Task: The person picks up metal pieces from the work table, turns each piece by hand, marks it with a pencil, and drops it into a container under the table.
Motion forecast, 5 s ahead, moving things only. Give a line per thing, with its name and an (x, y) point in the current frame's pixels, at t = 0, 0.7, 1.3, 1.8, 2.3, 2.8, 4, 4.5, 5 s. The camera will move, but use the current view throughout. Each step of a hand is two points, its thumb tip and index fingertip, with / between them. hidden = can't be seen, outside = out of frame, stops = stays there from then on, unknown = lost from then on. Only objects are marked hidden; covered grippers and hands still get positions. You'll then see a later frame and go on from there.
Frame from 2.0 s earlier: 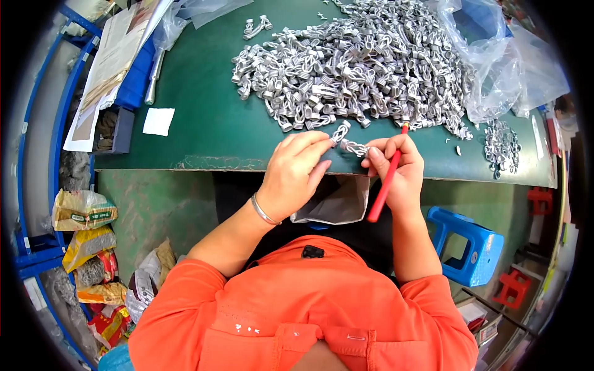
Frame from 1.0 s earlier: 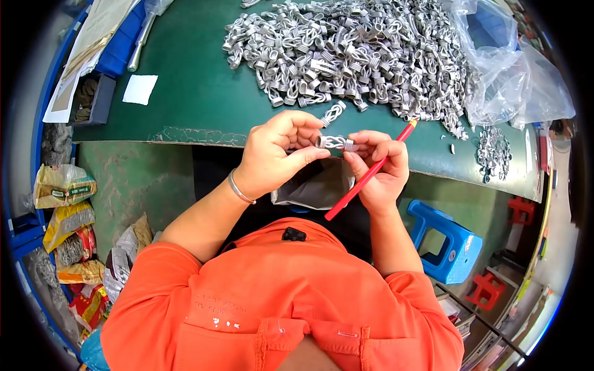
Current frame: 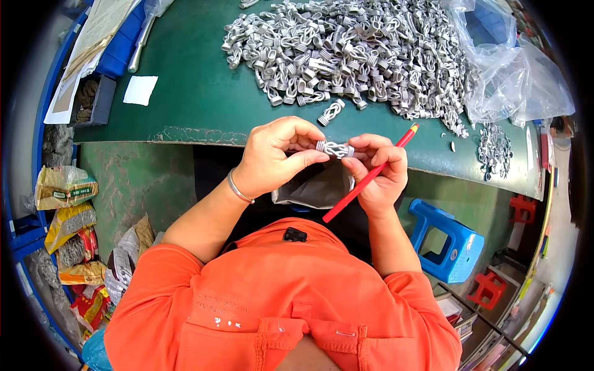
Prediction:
red pencil: (371, 173) (348, 134) (365, 167) (365, 175) (375, 141) (392, 168) (372, 182) (383, 134) (389, 134)
silver looped metal piece: (331, 112) (331, 112) (332, 132) (330, 151) (306, 186) hidden hidden hidden hidden
silver looped metal piece: hidden hidden hidden hidden hidden (357, 130) (336, 156) hidden hidden
left hand: (321, 154)/(319, 139) (299, 142)/(311, 134) (312, 139)/(312, 121) (314, 159)/(315, 141) (288, 118)/(284, 92) (302, 118)/(296, 93) (326, 155)/(326, 141) (315, 148)/(314, 143) (310, 139)/(311, 123)
right hand: (347, 160)/(373, 159) (323, 130)/(349, 124) (341, 144)/(360, 147) (337, 160)/(365, 158) (356, 126)/(375, 127) (376, 136)/(390, 144) (354, 157)/(370, 160) (365, 117)/(380, 120) (377, 107)/(390, 115)

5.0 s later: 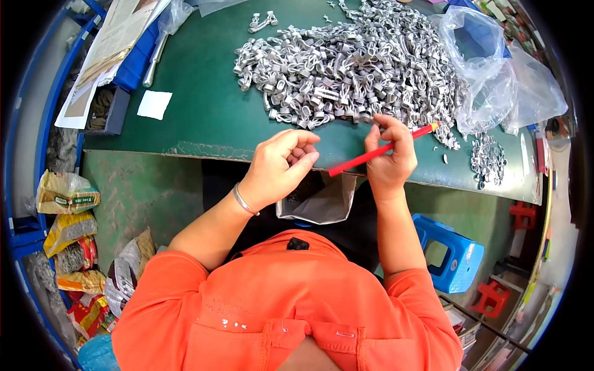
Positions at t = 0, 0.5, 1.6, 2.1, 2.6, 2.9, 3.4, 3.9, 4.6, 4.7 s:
red pencil: (383, 149) (371, 188) (369, 130) (384, 183) (368, 197) (354, 173) (375, 192) (361, 125) (372, 150) (370, 151)
silver looped metal piece: hidden hidden hidden (346, 160) (331, 180) hidden hidden hidden hidden hidden
silver looped metal piece: hidden hidden hidden (337, 141) (337, 141) (331, 153) (345, 178) hidden hidden hidden
left hand: (314, 156)/(314, 141) (315, 174)/(315, 157) (303, 184)/(306, 176) (336, 167)/(339, 152) (314, 185)/(320, 172) (310, 183)/(314, 172) (329, 191)/(335, 174) (276, 125)/(262, 72) (312, 131)/(303, 95) (334, 144)/(326, 118)
right hand: (372, 126)/(384, 133) (351, 166)/(364, 163) (357, 115)/(367, 110) (362, 158)/(375, 160) (344, 190)/(366, 188) (342, 168)/(350, 166) (351, 181)/(372, 180) (349, 120)/(358, 115) (346, 141)/(369, 137) (342, 144)/(365, 143)

